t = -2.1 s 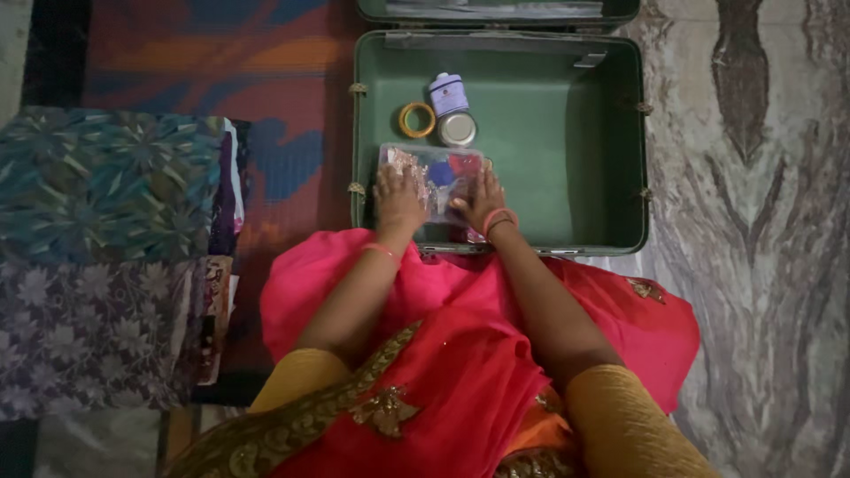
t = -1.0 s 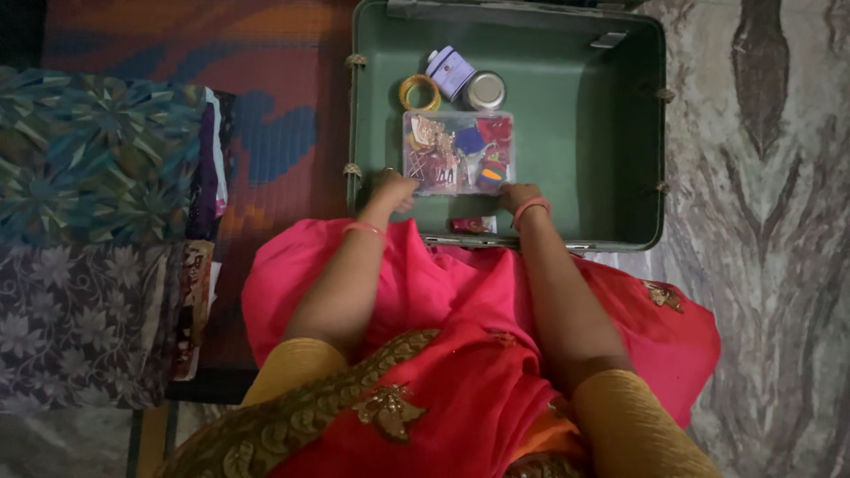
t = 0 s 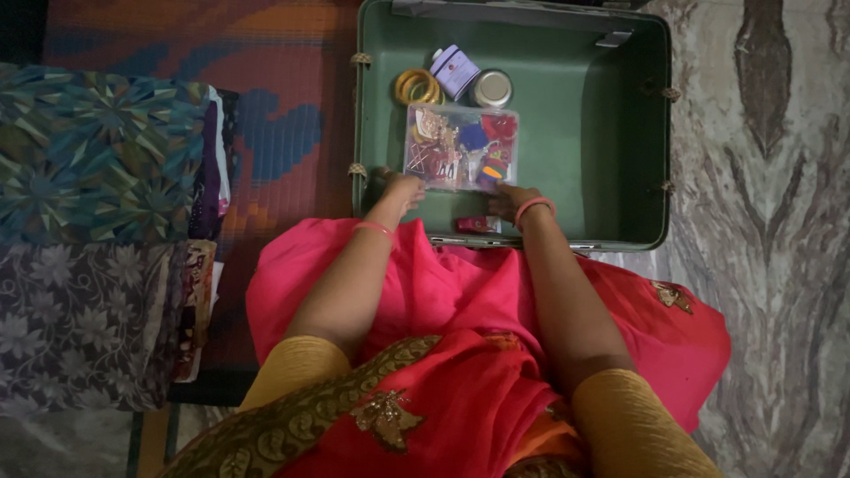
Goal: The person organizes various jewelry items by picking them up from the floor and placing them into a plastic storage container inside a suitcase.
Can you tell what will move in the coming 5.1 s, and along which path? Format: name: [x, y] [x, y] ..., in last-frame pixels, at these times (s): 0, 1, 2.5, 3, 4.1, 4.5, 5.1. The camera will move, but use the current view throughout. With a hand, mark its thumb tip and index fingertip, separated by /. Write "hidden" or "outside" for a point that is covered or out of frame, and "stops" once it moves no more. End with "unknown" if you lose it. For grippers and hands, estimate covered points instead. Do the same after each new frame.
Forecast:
left hand: [424, 182]/[424, 184] [424, 183]/[400, 162] [422, 176]/[411, 154] [423, 180]/[398, 163] [412, 156]/[420, 168] [414, 155]/[422, 170] [423, 164]/[417, 166]
right hand: [511, 178]/[491, 194] [496, 166]/[489, 171] [490, 177]/[486, 185] [495, 168]/[497, 176] [478, 184]/[484, 184] [483, 183]/[488, 182] [495, 177]/[494, 180]

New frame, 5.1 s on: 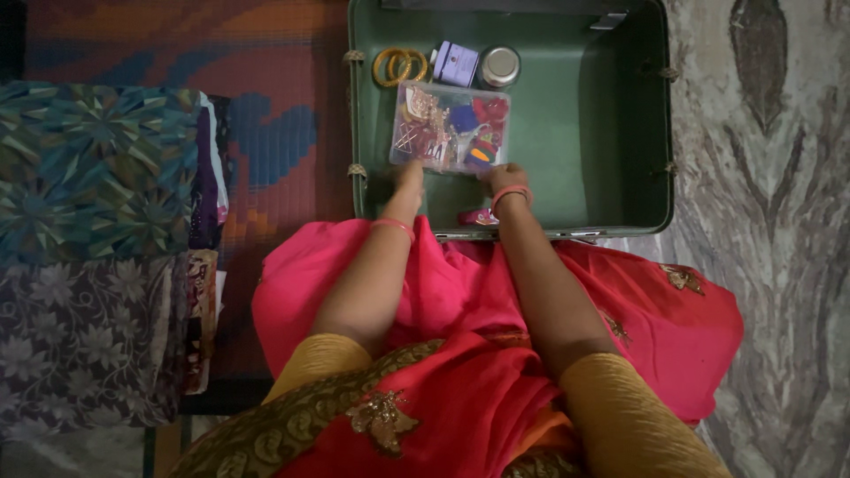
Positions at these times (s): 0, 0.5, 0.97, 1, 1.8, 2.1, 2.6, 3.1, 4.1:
clear plastic jewelry box: [450, 129] [461, 137] [454, 132] [453, 130] [447, 123] [436, 105] stops
green suitcase: [510, 109] [510, 109] [510, 109] [510, 109] [510, 109] [507, 108] [507, 98] [501, 101] [490, 103]
left hand: [419, 159]/[413, 162] [415, 127]/[395, 138] [417, 143]/[404, 142] [422, 149]/[403, 142] [418, 152]/[397, 137] [454, 194]/[431, 168] [449, 185]/[443, 179] [435, 176]/[436, 154] [418, 225]/[391, 204]
right hand: [491, 168]/[491, 171] [519, 143]/[518, 143] [525, 86]/[541, 62] [522, 81]/[544, 51] [448, 242]/[450, 214] [450, 236]/[458, 210] [449, 192]/[452, 182] [438, 178]/[450, 168] [446, 187]/[457, 177]

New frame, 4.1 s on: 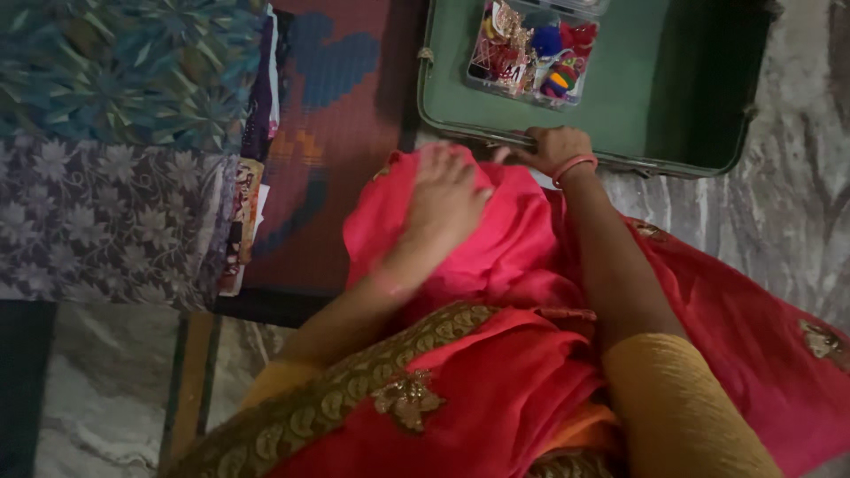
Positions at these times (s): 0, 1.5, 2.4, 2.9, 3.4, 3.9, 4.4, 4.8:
green suitcase: [595, 64] [610, 75] [628, 63] [640, 68] stops
small pink tube: hidden hidden hidden [533, 132] [517, 83] [330, 111] [350, 121] [333, 130]
left hand: [491, 189]/[466, 161] [302, 245]/[292, 232] [529, 153]/[517, 159] [518, 139]/[506, 131] [514, 103]/[505, 96] [330, 132]/[327, 122] [334, 133]/[336, 122] [328, 143]/[325, 120]
right hand: [520, 152]/[533, 142] [520, 168]/[535, 151] [549, 161]/[544, 145] [538, 118]/[539, 106] [535, 105]/[532, 94] [525, 113]/[522, 106] [438, 93]/[434, 84] [362, 119]/[363, 114]

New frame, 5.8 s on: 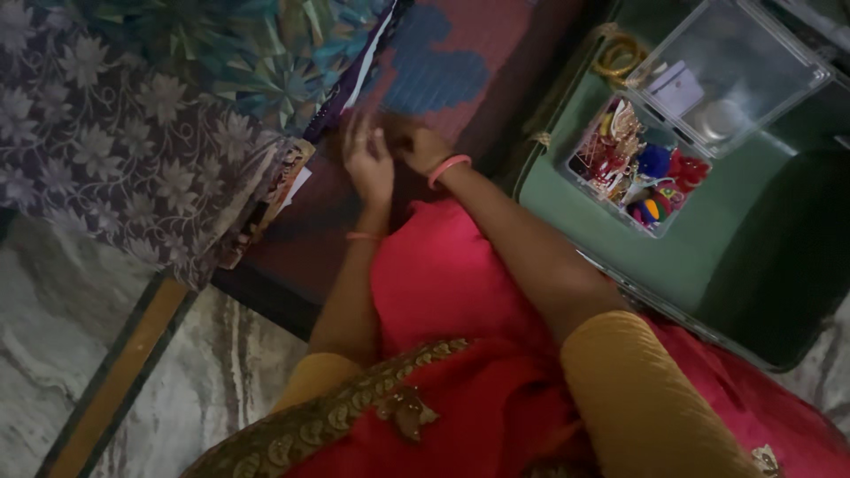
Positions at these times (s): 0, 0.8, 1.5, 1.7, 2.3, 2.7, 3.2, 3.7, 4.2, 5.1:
clear plastic jewelry box: [641, 159] [641, 159] [647, 183] [642, 177] [646, 184] [691, 212] stops
stack of gold bangles: [620, 60] [620, 60] [620, 60] [620, 60] [620, 60] [620, 60] [620, 60] [620, 60] [601, 91] [583, 147]
left hand: [373, 129]/[362, 110] [537, 107]/[544, 61] [611, 204]/[626, 172] [610, 205]/[627, 178] [609, 217]/[603, 162] [615, 246]/[637, 194] [601, 194]/[643, 153] [582, 177]/[596, 115] [588, 171]/[600, 111] [572, 156]/[573, 148]
right hand: [397, 151]/[391, 136] [537, 125]/[558, 88] [624, 204]/[641, 190] [623, 211]/[639, 200] [621, 224]/[647, 216] [675, 243]/[710, 237] [623, 185]/[647, 155] [588, 122]/[606, 85] [589, 117]/[600, 95] [584, 169]/[592, 144]

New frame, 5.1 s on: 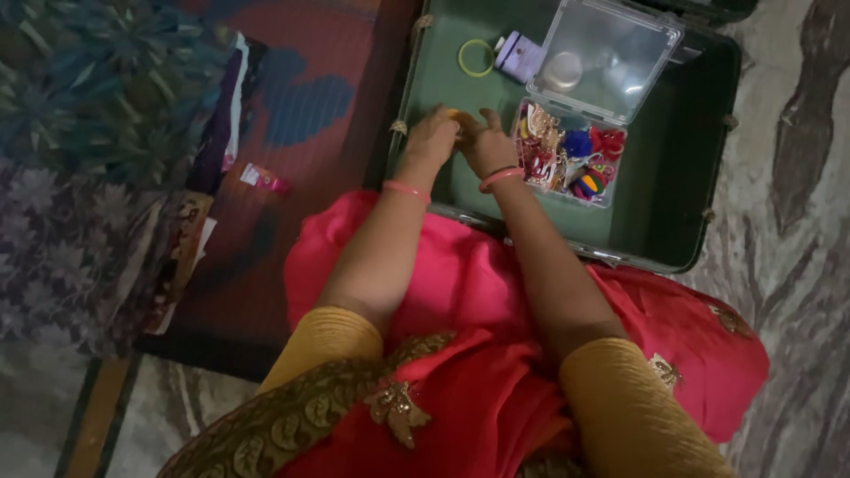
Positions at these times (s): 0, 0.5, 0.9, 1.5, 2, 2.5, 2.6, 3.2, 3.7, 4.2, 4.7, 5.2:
stack of gold bangles: [460, 123] [448, 124] [393, 112] [307, 139] [300, 149] [288, 148] [285, 148] [263, 148] [260, 145] [268, 150] [279, 156] [279, 156]
left hand: [451, 135]/[451, 127] [456, 142]/[444, 112] [409, 132]/[379, 85] [329, 163]/[287, 123] [322, 169]/[283, 129] [310, 174]/[271, 131] [305, 170]/[262, 132] [296, 169]/[239, 138] [290, 167]/[234, 137] [292, 119]/[261, 90] [399, 94]/[395, 57] [473, 116]/[476, 89]
right hand: [462, 142]/[462, 118] [458, 141]/[466, 126] [409, 137]/[406, 103] [324, 136]/[323, 126] [321, 148]/[320, 130] [312, 149]/[311, 131] [310, 147]/[310, 132] [301, 152]/[295, 133] [302, 156]/[291, 133] [311, 134]/[309, 105] [395, 121]/[407, 82] [474, 129]/[487, 96]

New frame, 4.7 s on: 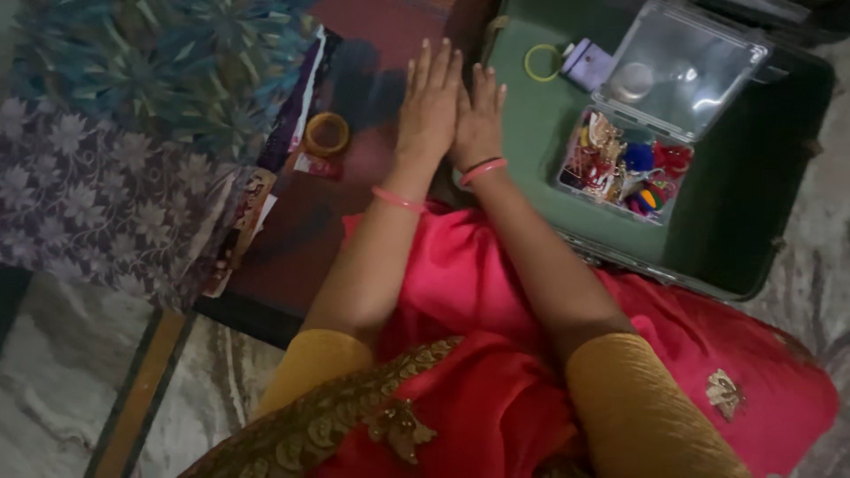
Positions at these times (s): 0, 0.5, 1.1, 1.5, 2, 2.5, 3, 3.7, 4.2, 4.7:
clear plastic jewelry box: [626, 158] [626, 158] [626, 158] [626, 158] [626, 158] [626, 158] [626, 158] [634, 170] [650, 186] [658, 192]
light green bangle: [543, 62] [543, 62] [543, 62] [543, 62] [543, 62] [543, 62] [515, 137] [521, 146] [526, 149] [538, 172]
lavender powder bottle: [588, 65] [588, 65] [588, 65] [588, 65] [588, 56] [546, 85] stops
left hand: [452, 88]/[453, 49] [526, 117]/[533, 88] [520, 153]/[536, 117] [523, 152]/[536, 109] [512, 152]/[530, 102] [515, 161]/[519, 109] [512, 169]/[509, 129] [522, 168]/[514, 164] [533, 168]/[520, 164] [533, 183]/[530, 179]
right hand: [444, 115]/[462, 75] [525, 130]/[544, 97] [529, 152]/[538, 117] [523, 115]/[535, 75] [543, 83]/[575, 46] [526, 110]/[533, 99] [518, 156]/[520, 148] [558, 195]/[581, 170] [565, 191]/[583, 193] [567, 186]/[563, 166]

